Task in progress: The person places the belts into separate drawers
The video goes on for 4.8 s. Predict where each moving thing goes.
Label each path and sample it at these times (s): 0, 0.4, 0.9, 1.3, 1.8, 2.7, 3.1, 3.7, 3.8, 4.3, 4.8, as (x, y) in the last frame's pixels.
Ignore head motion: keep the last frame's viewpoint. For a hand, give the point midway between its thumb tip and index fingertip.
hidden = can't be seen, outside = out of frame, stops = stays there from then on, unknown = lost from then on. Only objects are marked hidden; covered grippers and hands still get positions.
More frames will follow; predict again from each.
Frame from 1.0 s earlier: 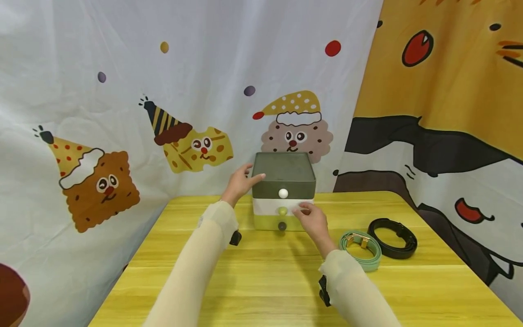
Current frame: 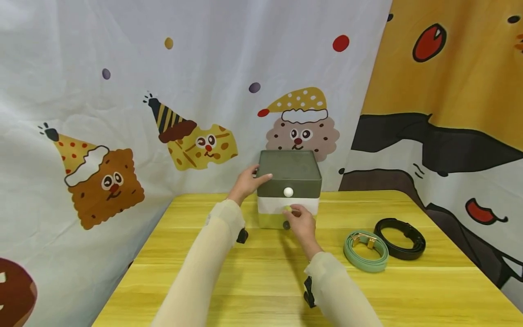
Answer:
white drawer with yellow knob: (287, 205) (287, 205) (287, 205) (287, 205) (287, 207) (288, 210) (288, 210) (288, 214) stops
right hand: (289, 210) (289, 210) (289, 210) (289, 210) (289, 211) (289, 215) (290, 216) (289, 220) (290, 221) (290, 225) (289, 227)

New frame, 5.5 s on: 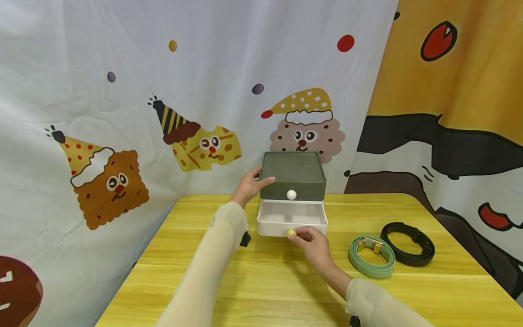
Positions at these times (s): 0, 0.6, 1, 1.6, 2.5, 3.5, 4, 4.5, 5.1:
right hand: (293, 235) (292, 237) (293, 238) (309, 235) (340, 221) (382, 218) (403, 224) (428, 231) (432, 242)

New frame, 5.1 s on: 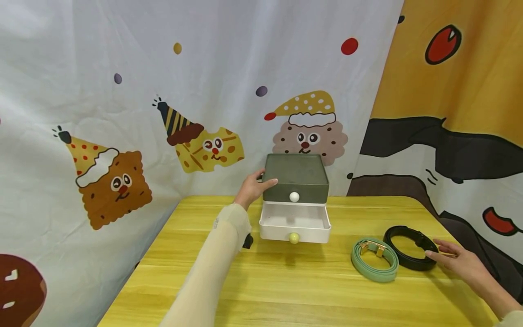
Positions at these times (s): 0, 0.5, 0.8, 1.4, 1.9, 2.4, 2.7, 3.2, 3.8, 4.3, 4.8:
coiled black belt: (411, 248) (411, 248) (411, 248) (411, 248) (411, 248) (412, 247) (412, 246) (411, 243) (403, 233) (391, 227) (380, 225)
right hand: (436, 246) (433, 253) (430, 254) (425, 258) (423, 263) (426, 262) (428, 259) (427, 256) (420, 247) (408, 240) (396, 238)

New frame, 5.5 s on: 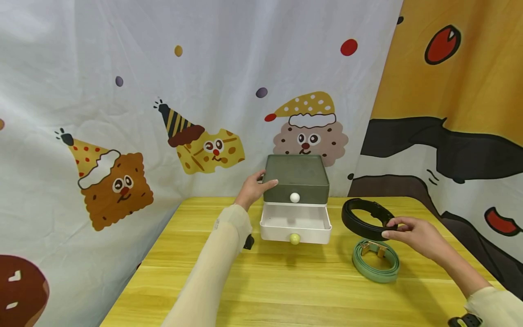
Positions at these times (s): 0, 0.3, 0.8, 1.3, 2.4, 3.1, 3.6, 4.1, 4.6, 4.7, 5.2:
coiled black belt: (369, 220) (365, 219) (354, 219) (343, 221) (314, 220) (304, 221) (301, 221) (298, 219) (295, 218) stops
right hand: (388, 232) (384, 231) (375, 231) (363, 231) (333, 227) (322, 225) (319, 224) (314, 223) (310, 221) (309, 220) (306, 220)

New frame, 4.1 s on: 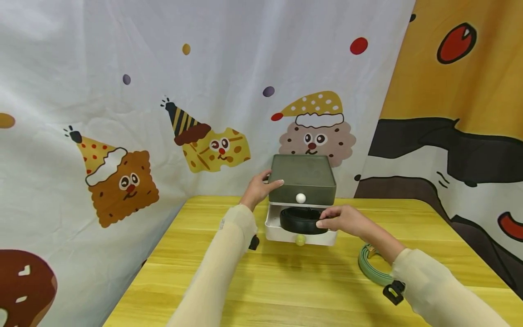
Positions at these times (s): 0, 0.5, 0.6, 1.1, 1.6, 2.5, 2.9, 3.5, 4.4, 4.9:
white drawer with yellow knob: (289, 234) (289, 234) (289, 234) (289, 234) (289, 234) (289, 234) (289, 234) (289, 234) (289, 234) (308, 231)
right hand: (321, 224) (317, 222) (315, 222) (312, 221) (311, 219) (309, 213) (306, 217) (305, 228) (304, 244) (303, 244)

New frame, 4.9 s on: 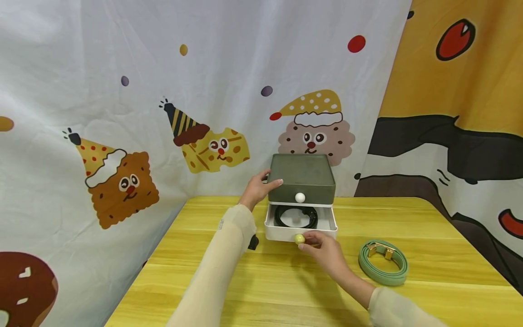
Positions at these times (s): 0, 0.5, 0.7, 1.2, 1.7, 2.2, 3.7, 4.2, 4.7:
white drawer with yellow knob: (301, 231) (300, 230) (300, 229) (300, 226) (300, 223) (301, 219) (299, 211) stops
right hand: (302, 243) (301, 241) (301, 241) (301, 237) (302, 233) (302, 228) (302, 218) stops

